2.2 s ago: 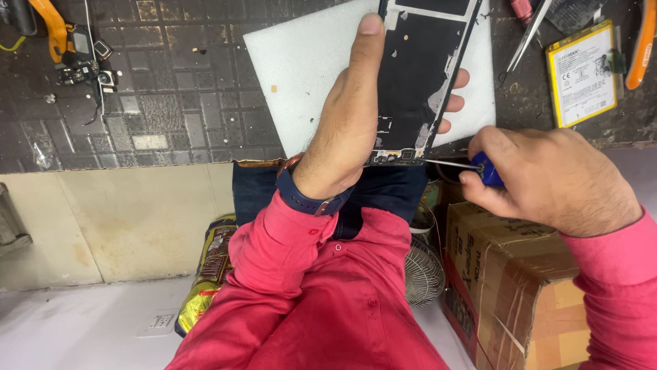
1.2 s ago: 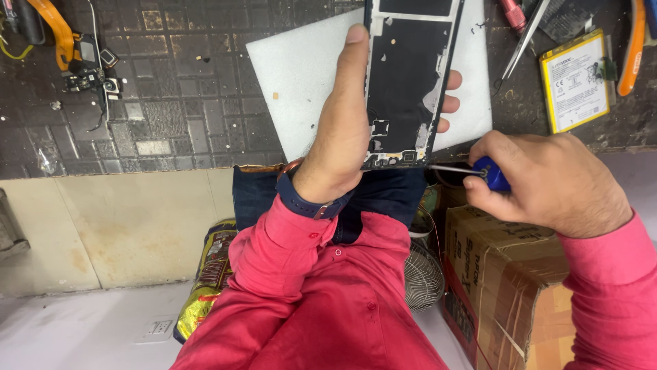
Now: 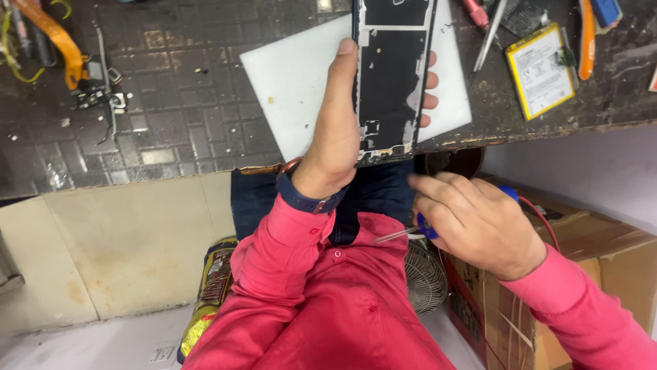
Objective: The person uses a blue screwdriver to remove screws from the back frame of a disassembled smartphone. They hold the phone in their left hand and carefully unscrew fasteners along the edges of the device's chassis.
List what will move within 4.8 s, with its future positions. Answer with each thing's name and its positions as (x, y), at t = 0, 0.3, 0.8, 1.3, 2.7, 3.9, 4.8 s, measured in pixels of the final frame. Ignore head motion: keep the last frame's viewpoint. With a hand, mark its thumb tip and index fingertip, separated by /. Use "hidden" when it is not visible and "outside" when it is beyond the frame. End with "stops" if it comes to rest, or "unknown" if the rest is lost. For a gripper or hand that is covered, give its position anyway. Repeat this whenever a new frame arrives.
black smartphone frame: (391, 70) (387, 68) (388, 66) (387, 63) (372, 71) (367, 77) (365, 76)
blue electric screwdriver: (429, 226) (429, 231) (439, 228) (435, 222) (428, 195) (422, 193) (420, 191)
left hand: (343, 40)/(427, 53) (339, 41)/(421, 48) (340, 41)/(423, 46) (337, 40)/(417, 48) (318, 43)/(408, 46) (311, 47)/(400, 46) (306, 47)/(398, 45)
right hand: (432, 221)/(426, 201) (428, 226)/(423, 208) (416, 227)/(436, 213) (414, 222)/(433, 206) (416, 200)/(421, 180) (409, 196)/(417, 174) (406, 196)/(415, 173)

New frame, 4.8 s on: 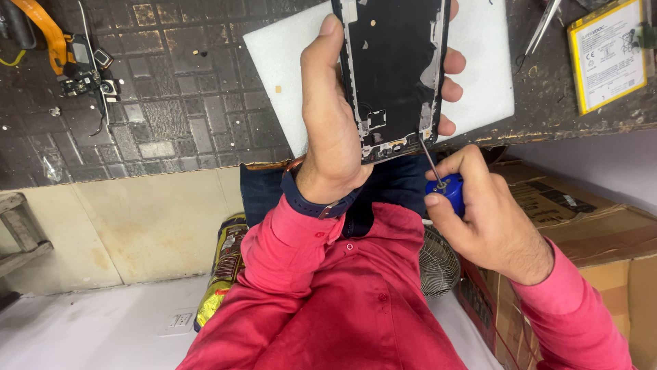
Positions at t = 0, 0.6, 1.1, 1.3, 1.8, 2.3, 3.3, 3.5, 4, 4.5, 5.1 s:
black smartphone frame: (395, 60) (394, 56) (387, 57) (385, 57) (383, 57) stops
blue electric screwdriver: (447, 193) (445, 194) (444, 194) (448, 190) (445, 188) (443, 189) (438, 188) (438, 188) (439, 187) (426, 191) (444, 187)
left hand: (324, 20)/(441, 19) (396, 91)/(435, 26) (413, 101)/(435, 21) (413, 99)/(432, 29) (413, 95)/(430, 46) (418, 94)/(431, 43) (418, 92)/(427, 45) (417, 92)/(428, 45) (414, 94)/(430, 47) (416, 92)/(434, 50) (411, 91)/(429, 39)
right hand: (430, 197)/(443, 171) (429, 199)/(443, 172) (429, 197)/(441, 171) (431, 191)/(442, 170) (427, 191)/(441, 165) (426, 193)/(440, 166) (421, 191)/(436, 165) (421, 191)/(436, 165) (422, 189)/(435, 164) (410, 196)/(425, 166) (430, 187)/(443, 168)

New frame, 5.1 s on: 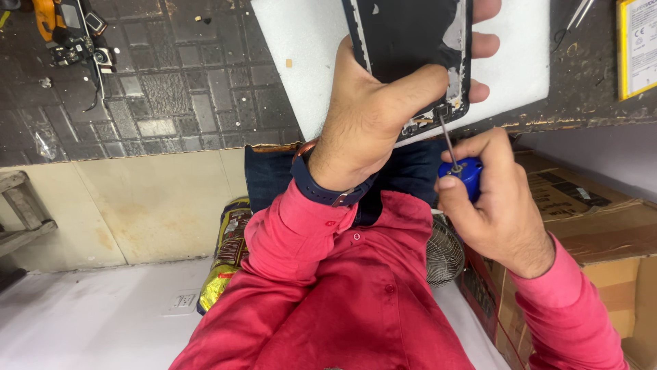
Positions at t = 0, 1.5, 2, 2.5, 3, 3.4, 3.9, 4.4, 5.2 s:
black smartphone frame: (408, 37) (403, 35) (392, 30) (390, 28) (389, 30) (388, 29) (387, 30) stops
blue electric screwdriver: (462, 177) (464, 188) (459, 179) (454, 179) (451, 178) (450, 178) (446, 179) (437, 182) (443, 182)
left hand: (438, 70)/(462, 10) (434, 79)/(456, 10) (439, 38)/(452, 17) (437, 35)/(450, 17) (435, 35)/(452, 20) (433, 34)/(449, 19) (433, 32)/(452, 21) (428, 33)/(450, 21) (428, 31)/(448, 30)
right hand: (447, 177)/(463, 157) (429, 185)/(462, 127) (432, 177)/(461, 155) (427, 176)/(458, 152) (424, 178)/(456, 150) (423, 177)/(454, 153) (419, 179)/(449, 153) (411, 183)/(440, 156) (416, 180)/(447, 155)

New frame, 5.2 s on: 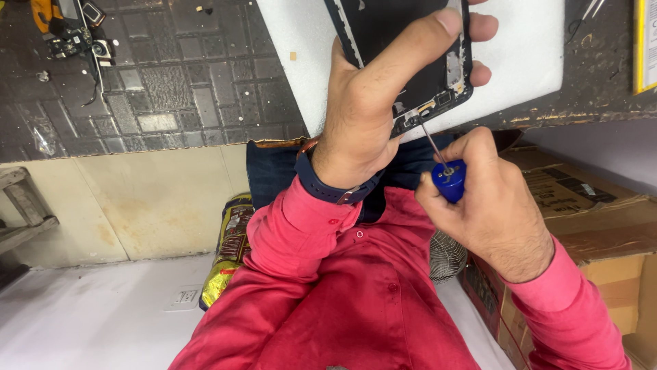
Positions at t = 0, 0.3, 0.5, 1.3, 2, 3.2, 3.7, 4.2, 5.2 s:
black smartphone frame: (390, 25) (391, 25) (390, 25) (388, 28) (388, 27) (417, 62) (492, 36) (530, 44) (436, 55)
blue electric screwdriver: (449, 179) (448, 179) (447, 178) (445, 180) (440, 180) (486, 182) (530, 165) (534, 163) (454, 188)
left hand: (436, 23)/(457, 22) (436, 23)/(457, 22) (436, 23)/(457, 22) (434, 23)/(455, 26) (435, 21)/(456, 21) (416, 26)/(452, 22) (487, 107)/(523, 68) (527, 135)/(545, 51) (421, 12)/(469, 11)
right hand: (422, 177)/(454, 152) (421, 178)/(452, 153) (420, 178)/(452, 153) (419, 180)/(449, 154) (414, 182)/(444, 152) (450, 176)/(485, 148) (493, 150)/(531, 123) (500, 139)/(533, 121) (422, 188)/(449, 150)

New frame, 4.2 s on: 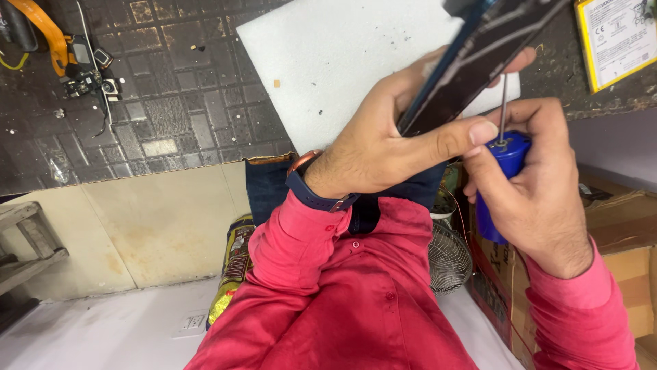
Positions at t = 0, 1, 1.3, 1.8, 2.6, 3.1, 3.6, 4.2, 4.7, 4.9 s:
black smartphone frame: (477, 57) (398, 72) (397, 74) (397, 72) (392, 68) (392, 69) (393, 67) (379, 57) (367, 53) (366, 56)
blue electric screwdriver: (503, 162) (433, 191) (431, 190) (426, 188) (425, 179) (425, 179) (420, 184) (413, 191) (407, 198) (405, 198)
left hand: (485, 136)/(493, 61) (378, 36)/(423, 31) (382, 46)/(414, 34) (384, 47)/(410, 33) (374, 35)/(404, 31) (371, 40)/(405, 32) (372, 40)/(406, 32) (334, 30)/(404, 24) (237, 64)/(392, 23) (235, 71)/(388, 28)
right hand: (470, 142)/(499, 123) (404, 193)/(426, 156) (404, 194)/(427, 158) (399, 192)/(424, 158) (399, 186)/(423, 154) (400, 188)/(423, 152) (392, 193)/(416, 159) (388, 197)/(412, 166) (377, 200)/(408, 173) (377, 201)/(405, 174)

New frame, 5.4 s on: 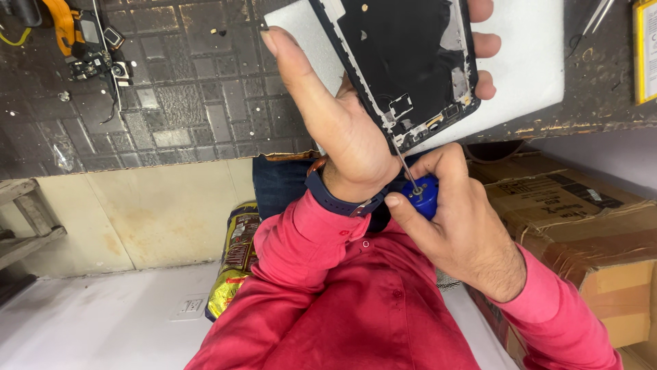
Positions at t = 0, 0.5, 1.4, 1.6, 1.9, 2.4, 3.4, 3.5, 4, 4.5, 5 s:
blue electric screwdriver: (422, 195) (421, 193) (420, 195) (418, 195) (417, 198) (430, 209) (420, 198) stops
left hand: (264, 52)/(431, 22) (262, 51)/(435, 19) (256, 59)/(440, 22) (254, 59)/(436, 23) (251, 52)/outside (288, 28)/(436, 5) (296, 29)/(443, 7) (292, 24)/(445, 11) (290, 28)/(440, 3) (287, 28)/(432, 16) (287, 26)/(430, 8)
right hand: (392, 197)/(423, 167) (394, 199)/(422, 167) (391, 200)/(421, 167) (392, 201)/(421, 168) (388, 199)/(419, 171) (401, 210)/(433, 180) (391, 200)/(424, 171) stops

